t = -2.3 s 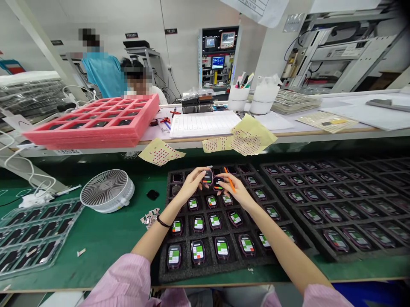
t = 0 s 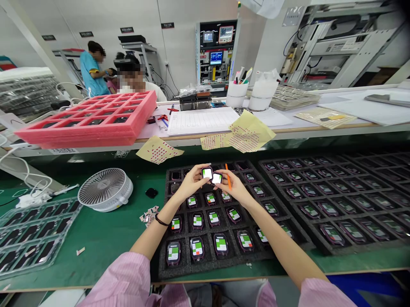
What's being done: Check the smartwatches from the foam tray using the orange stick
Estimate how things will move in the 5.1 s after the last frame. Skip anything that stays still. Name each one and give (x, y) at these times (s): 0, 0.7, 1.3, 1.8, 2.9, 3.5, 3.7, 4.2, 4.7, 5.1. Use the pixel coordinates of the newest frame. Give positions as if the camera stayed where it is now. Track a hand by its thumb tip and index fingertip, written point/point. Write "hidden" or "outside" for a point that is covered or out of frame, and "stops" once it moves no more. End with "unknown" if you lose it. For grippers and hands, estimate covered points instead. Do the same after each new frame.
purple smartwatch: (207, 174) (208, 177) (203, 178) (207, 179) (203, 178) (205, 175) (202, 177) (202, 178) (207, 177) (209, 184)
left hand: (210, 178)/(209, 167) (212, 179)/(210, 171) (208, 172)/(207, 174) (213, 179)/(211, 175) (210, 174)/(208, 174) (204, 169)/(208, 167) (205, 169)/(206, 170) (206, 169)/(207, 171) (214, 184)/(211, 171) (211, 191)/(216, 178)
right hand: (215, 183)/(216, 173) (217, 181)/(217, 174) (219, 178)/(218, 174) (216, 181)/(219, 175) (217, 180)/(218, 173) (218, 178)/(219, 172) (218, 179)/(219, 173) (219, 177)/(219, 173) (221, 175)/(218, 173) (214, 182)/(211, 175)

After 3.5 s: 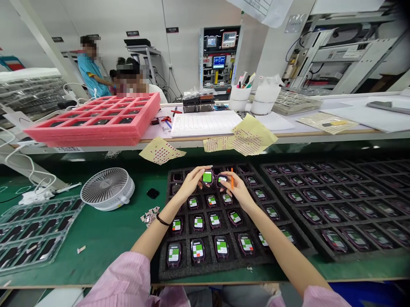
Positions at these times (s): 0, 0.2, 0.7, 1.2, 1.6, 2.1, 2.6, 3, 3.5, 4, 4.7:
orange stick: (232, 181) (231, 181) (232, 180) (232, 180) (226, 182) (231, 188) (230, 190) (243, 182) (245, 181) (245, 183) (244, 185)
purple smartwatch: (207, 177) (204, 178) (204, 179) (209, 179) (210, 186) (213, 188) (213, 189) (213, 184) (208, 182) stops
purple smartwatch: (222, 180) (222, 180) (221, 180) (221, 181) (218, 182) (219, 188) (219, 189) (218, 184) (213, 180) stops
left hand: (206, 170)/(210, 169) (207, 171)/(209, 172) (209, 171)/(209, 173) (216, 186)/(213, 173) (213, 192)/(218, 180) (217, 196)/(222, 179) (219, 199)/(225, 182) (216, 193)/(220, 176) (213, 188)/(214, 172) (212, 189)/(214, 173) (215, 191)/(217, 174)
right hand: (220, 180)/(221, 174) (220, 181)/(221, 175) (220, 179)/(220, 175) (223, 177)/(220, 175) (216, 184)/(213, 177) (220, 188)/(213, 179) (218, 192)/(212, 179) (234, 173)/(221, 170) (249, 171)/(232, 181) (249, 174)/(232, 183) (248, 174)/(231, 184)

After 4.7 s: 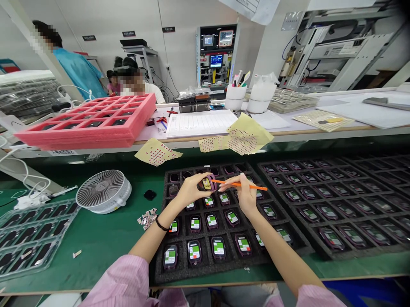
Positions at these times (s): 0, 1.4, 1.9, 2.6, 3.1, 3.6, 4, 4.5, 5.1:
orange stick: (240, 185) (226, 181) (233, 178) (233, 171) (257, 169) (252, 171) (248, 172) (243, 174) (238, 176)
purple smartwatch: (206, 184) (207, 183) (202, 173) (193, 182) (188, 188) stops
purple smartwatch: (211, 182) (214, 182) (221, 177) (210, 181) (204, 184) hidden hidden hidden hidden
purple smartwatch: hidden hidden hidden hidden hidden (232, 175) (215, 175) stops
purple smartwatch: (248, 180) (248, 180) (248, 180) (248, 180) (248, 178) (248, 177) (235, 173) (225, 179) (226, 179)
left hand: (211, 191)/(213, 174) (216, 192)/(215, 174) (206, 180)/(203, 166) (207, 188)/(205, 180) (235, 186)/(231, 179) (236, 181)/(232, 173) (216, 175)/(215, 168) stops
right hand: (243, 174)/(227, 185) (214, 186)/(227, 187) (224, 175)/(231, 182) (223, 176)/(229, 178) (248, 174)/(247, 174) (246, 173)/(244, 174) (235, 168)/(233, 168) (225, 179)/(225, 173) (226, 178)/(226, 173)

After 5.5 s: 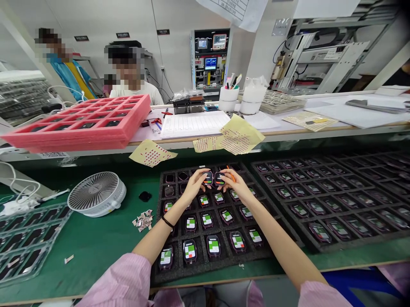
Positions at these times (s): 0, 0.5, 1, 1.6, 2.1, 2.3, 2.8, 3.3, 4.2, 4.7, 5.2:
left hand: (208, 174)/(210, 170) (204, 170)/(209, 169) (208, 174)/(209, 167) (208, 174)/(209, 168) (206, 173)/(210, 172) (208, 175)/(210, 171) (210, 176)/(210, 172) (215, 182)/(211, 172) (210, 176)/(210, 170) stops

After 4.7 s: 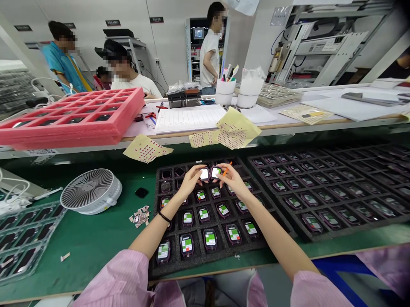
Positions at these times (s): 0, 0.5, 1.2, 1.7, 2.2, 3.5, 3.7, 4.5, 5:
purple smartwatch: (204, 173) (204, 176) (203, 173) (203, 177) (207, 174) (208, 176) (208, 180) stops
left hand: (204, 171)/(206, 167) (206, 171)/(207, 170) (209, 178)/(206, 167) (208, 174)/(206, 171) (208, 176)/(208, 166) (212, 183)/(211, 169) (209, 185)/(213, 173) (215, 188)/(216, 173) (215, 187)/(216, 174)
right hand: (216, 175)/(218, 167) (220, 170)/(221, 168) (215, 178)/(220, 167) (217, 174)/(220, 168) (217, 174)/(220, 166) (217, 171)/(214, 170) (212, 176)/(209, 170) stops

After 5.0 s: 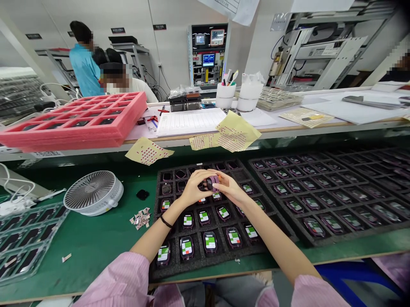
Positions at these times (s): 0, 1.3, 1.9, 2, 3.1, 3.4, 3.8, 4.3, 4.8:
orange stick: hidden (243, 176) (239, 178) (242, 177) (228, 178) (227, 178) (230, 176) (246, 162) (250, 169)
purple smartwatch: (208, 183) (210, 181) (208, 180) (209, 180) (207, 181) (207, 182) (206, 179) (212, 172) hidden
purple smartwatch: (214, 182) (215, 180) (212, 179) (213, 179) (213, 178) (213, 180) (213, 179) (234, 167) hidden
left hand: (215, 190)/(216, 176) (217, 190)/(214, 174) (215, 188)/(212, 174) (215, 187)/(213, 174) (216, 187)/(214, 175) (218, 188)/(215, 173) (217, 187)/(212, 171) (217, 181)/(215, 168) (220, 178)/(218, 172)
right hand: (213, 185)/(210, 169) (246, 169)/(231, 181) (238, 173)/(225, 183) (240, 170)/(227, 182) (218, 177)/(225, 178) (214, 182)/(225, 180) (219, 176)/(229, 179) (233, 163)/(243, 166) (240, 167)/(246, 170)

